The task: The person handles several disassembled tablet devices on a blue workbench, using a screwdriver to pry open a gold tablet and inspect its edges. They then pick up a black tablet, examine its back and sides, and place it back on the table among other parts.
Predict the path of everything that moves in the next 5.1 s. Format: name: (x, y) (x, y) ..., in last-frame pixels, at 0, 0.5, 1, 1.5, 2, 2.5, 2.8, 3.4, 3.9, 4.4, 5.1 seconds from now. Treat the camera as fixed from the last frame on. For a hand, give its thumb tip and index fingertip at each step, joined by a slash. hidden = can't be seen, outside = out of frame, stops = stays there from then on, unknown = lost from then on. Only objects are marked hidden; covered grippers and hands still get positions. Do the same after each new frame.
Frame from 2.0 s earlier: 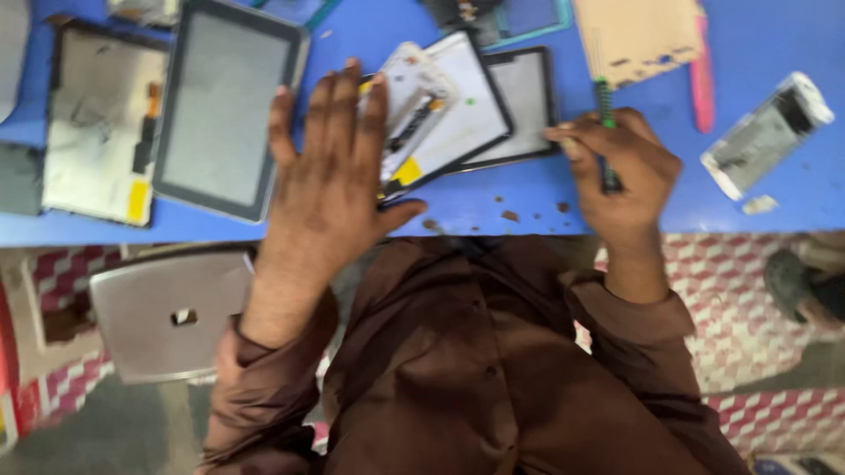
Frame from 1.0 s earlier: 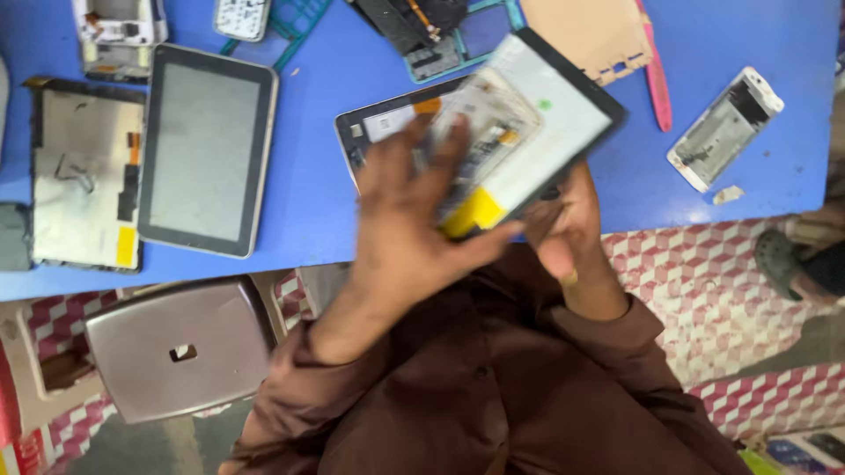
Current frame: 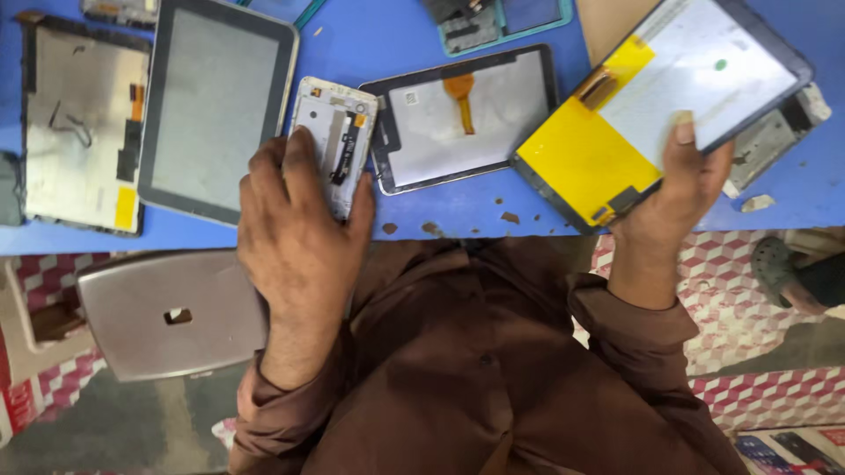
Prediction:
white phone frame: (331, 148) (319, 171) (355, 145) (371, 40) (371, 40) (371, 40) (371, 40) hidden hidden hidden hidden
display panel with yellow tape: (660, 112) (665, 94) (660, 91) (610, 160) (337, 170) (363, 150) (370, 143) (358, 161) stops
black tablet front with orange ribbon cable: (462, 117) (462, 117) (462, 117) (462, 117) (462, 117) (551, 125) (548, 123) (542, 153) (529, 141) (522, 148) (512, 159)
gold tablet back cover: (610, 21) (610, 21) (610, 21) (610, 21) (610, 21) (610, 21) (610, 21) hidden hidden hidden (736, 34)
green and black screwdriver: hidden hidden hidden hidden (536, 134) (555, 158) (538, 172) (544, 198) (576, 176) hidden hidden
left hand: (364, 176)/(299, 130) (378, 197)/(288, 157) (409, 186)/(328, 134) (463, 274)/(425, 193) (308, 177)/(288, 146) (360, 164)/(286, 94) (369, 167)/(311, 114) (476, 250)/(467, 184) (515, 271)/(498, 243) (521, 293)/(525, 257) (482, 242)/(515, 272)
right hand: (683, 127)/(694, 86) (691, 113)/(695, 77) (697, 111)/(714, 63) (647, 160)/(656, 109) (478, 204)/(503, 128) (486, 237)/(515, 180) (470, 233)/(504, 195) (499, 240)/(514, 227) (539, 207)/(545, 201) unknown

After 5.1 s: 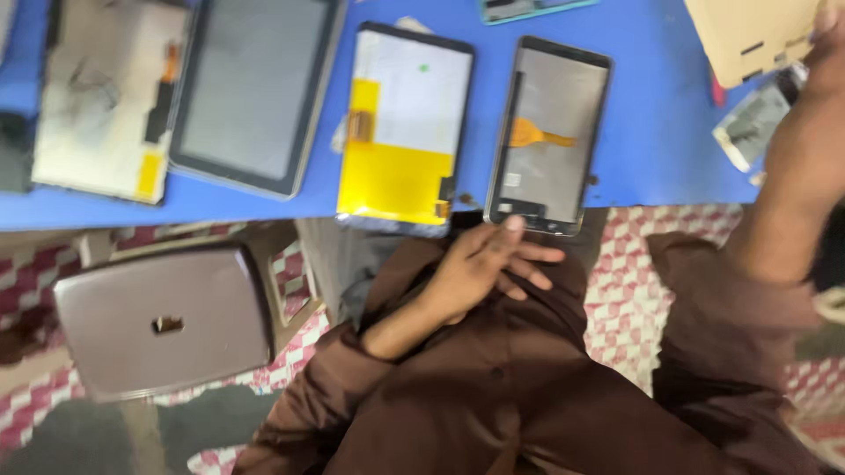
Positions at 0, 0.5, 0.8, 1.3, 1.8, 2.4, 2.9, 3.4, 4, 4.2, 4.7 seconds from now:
black tablet front with orange ribbon cable: (549, 136) (561, 140) (559, 162) hidden hidden (582, 175) (567, 166) (588, 170) stops
gold tablet back cover: (755, 26) (775, 130) (631, 162) (574, 169) (579, 170) (753, 190) (756, 168) (795, 331) (714, 377) (695, 264) (571, 165)
green and black screwdriver: hidden outside (646, 281) (591, 281) (614, 261) (782, 269) hidden hidden (781, 257) (791, 208) (688, 211)
left hand: (516, 218)/(542, 254) (524, 232)/(546, 234) (542, 247)/(555, 220) (511, 227)/(550, 221) (504, 227)/(549, 224) (495, 224)/(549, 226) (509, 260)/(490, 253) (525, 305)/(506, 289) (591, 387)/(597, 363) (554, 317)/(556, 285) (518, 198)/(500, 149)
right hand: (768, 57)/(789, 50) (828, 201)/(813, 230) (595, 250)/(600, 267) (558, 270)/(564, 282) (542, 270)/(563, 258) (773, 223)/(788, 226) (832, 227)/(830, 181) outside (777, 191)/(768, 165) (765, 200)/(758, 176) (614, 273)/(626, 221)

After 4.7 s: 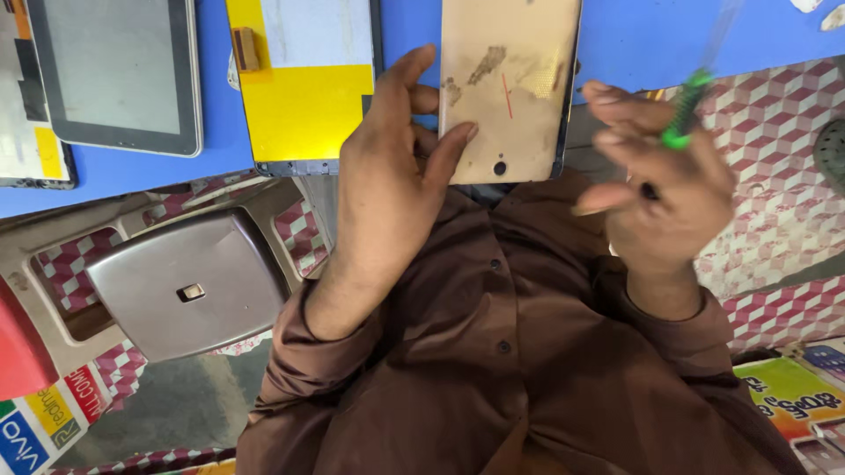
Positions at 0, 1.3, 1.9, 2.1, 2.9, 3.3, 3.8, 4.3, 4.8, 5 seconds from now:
black tablet front with orange ribbon cable: (518, 71) hidden hidden hidden hidden hidden (585, 133) (571, 93) (554, 126) (621, 88)
gold tablet back cover: (508, 69) (520, 60) (537, 62) (538, 70) (547, 61) (559, 58) (575, 119) (557, 78) (534, 124) (589, 83)
green and black screwdriver: (687, 106) (572, 167) (541, 186) (585, 172) (773, 131) (670, 69) outside (686, 111) (698, 94) (641, 24)
left hand: (468, 126)/(431, 65) (469, 136)/(457, 77) (465, 122)/(461, 86) (475, 121)/(456, 80) (508, 157)/(516, 61) (476, 137)/(524, 71) (463, 148)/(469, 87) (506, 150)/(494, 117) (560, 143)/(512, 113) (589, 126)/(548, 60)
right hand: (590, 206)/(603, 134) (510, 205)/(525, 172) (505, 202)/(510, 187) (537, 194)/(541, 186) (653, 169)/(672, 130) (558, 112)/(575, 80) (680, 98)/(701, 81) (625, 151)/(630, 136) (640, 199)/(633, 62) (649, 177)/(592, 37)

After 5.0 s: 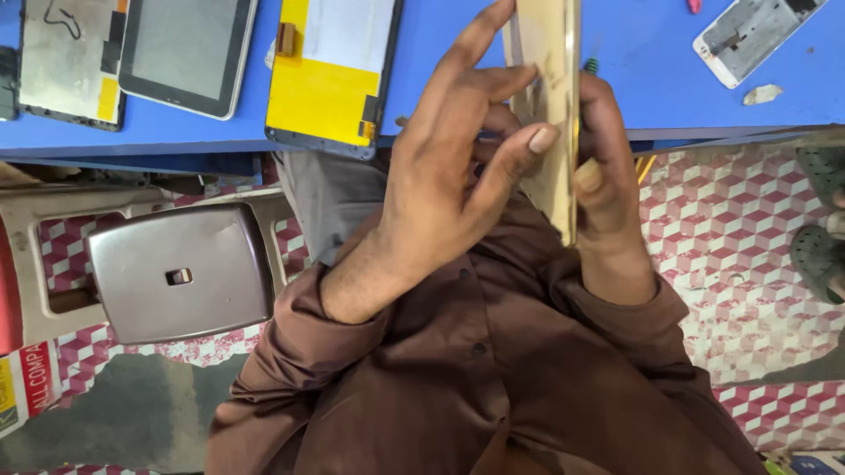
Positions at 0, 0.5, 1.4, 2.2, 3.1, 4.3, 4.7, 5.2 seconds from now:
black tablet front with orange ribbon cable: (565, 106) hidden hidden (570, 79) (532, 21) (567, 27) (497, 36) (563, 19)
gold tablet back cover: (547, 106) (544, 82) (563, 39) (568, 89) (546, 64) (551, 79) (486, 51) (529, 67)
green and black screwdriver: (590, 69) hidden hidden (613, 43) outside outside outside outside
left hand: (542, 135)/(513, 79) (585, 157)/(494, 0) (575, 161)/outside (490, 43)/(499, 13) (477, 50)/(514, 38) (464, 71)/(472, 65) (385, 35)/(407, 26) (528, 99)/outside
right hand: (587, 184)/(559, 79) (606, 128)/(573, 76) (588, 130)/(564, 69) (579, 130)/(576, 106) (612, 96)/(642, 57) (633, 108)/(639, 56) (549, 87)/(596, 29) (542, 74)/(582, 31)

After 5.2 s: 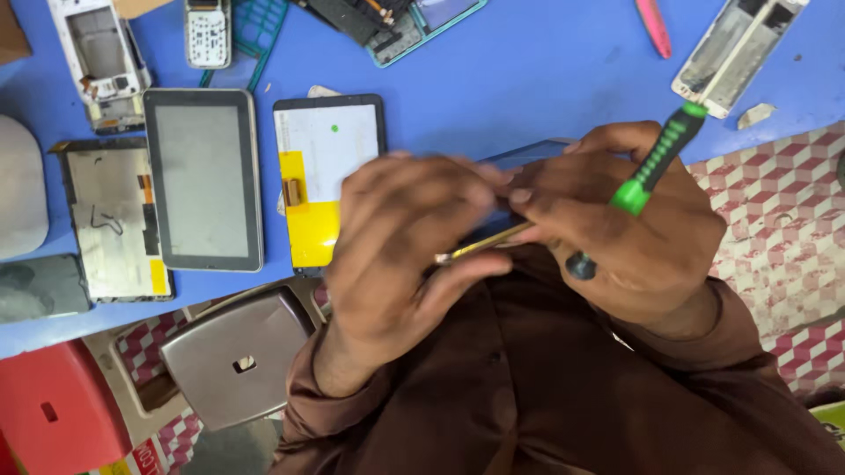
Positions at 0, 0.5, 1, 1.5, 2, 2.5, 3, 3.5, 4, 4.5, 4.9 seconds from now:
black tablet front with orange ribbon cable: (508, 198) (504, 198) (495, 214) (494, 219) (494, 216) (495, 217) (519, 225) (509, 212) (543, 198) (512, 212) (496, 210)
gold tablet back cover: (491, 240) (503, 227) (484, 243) (496, 239) (491, 241) (494, 244) (526, 258) (506, 229) (545, 234) (529, 250) (503, 253)
green and black screwdriver: (663, 152) (758, 119) (798, 147) (747, 121) (761, 119) (776, 123) (767, 187) (804, 125) (833, 147) (692, 144) (657, 148)
left hand: (497, 264)/(455, 194) (440, 248)/(407, 232) (424, 250)/(388, 232) (408, 249)/(369, 229) (409, 265)/(365, 237) (411, 265)/(372, 238) (455, 270)/(413, 249) (393, 235)/(369, 212) (494, 246)/(466, 179) (488, 262)/(480, 235) (481, 267)/(467, 243)
right hand: (506, 224)/(527, 200) (558, 234)/(603, 170) (561, 255)/(620, 212) (592, 244)/(626, 201) (615, 229)/(641, 199) (611, 231)/(641, 199) (599, 245)/(652, 207) (659, 223)/(671, 180) (617, 206)/(640, 190) (534, 279)/(566, 224) (539, 260)/(562, 230)

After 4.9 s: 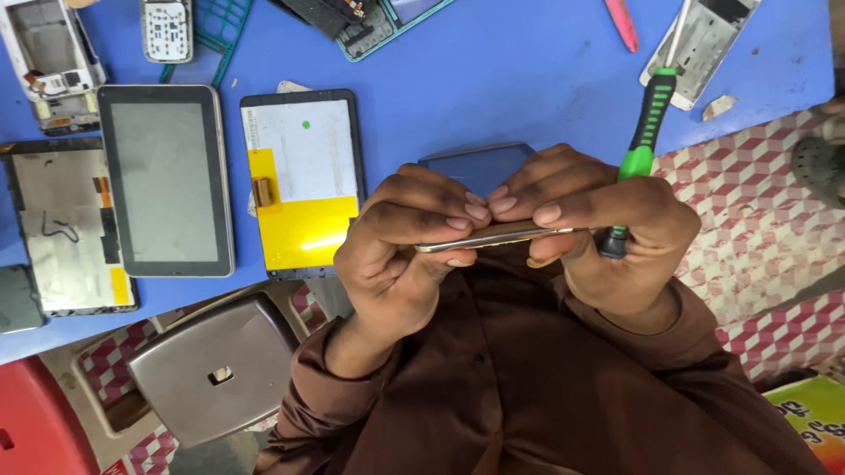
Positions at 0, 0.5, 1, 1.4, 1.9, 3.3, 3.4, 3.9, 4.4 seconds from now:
black tablet front with orange ribbon cable: (486, 195) (491, 222) (498, 218) (475, 200) (473, 210) (492, 207) (493, 206) (488, 203) (475, 212)
gold tablet back cover: (494, 239) (492, 231) (492, 236) (479, 222) (470, 225) (498, 245) (499, 244) (495, 242) (469, 229)
green and black screwdriver: (648, 125) (624, 113) (703, 116) (762, 101) (728, 101) (694, 184) (696, 184) (703, 176) (731, 135)
left hand: (472, 254)/(456, 230) (452, 245)/(433, 226) (447, 243)/(428, 217) (383, 224)/(398, 200) (412, 233)/(394, 195) (485, 259)/(436, 248) (487, 261)/(438, 249) (478, 254)/(432, 247) (445, 237)/(407, 230)
right hand: (531, 245)/(554, 214) (561, 243)/(556, 192) (554, 208)/(562, 199) (542, 225)/(587, 168) (565, 210)/(596, 194) (507, 218)/(535, 208) (511, 215)/(535, 208) (511, 243)/(544, 213) (554, 207)/(570, 200)

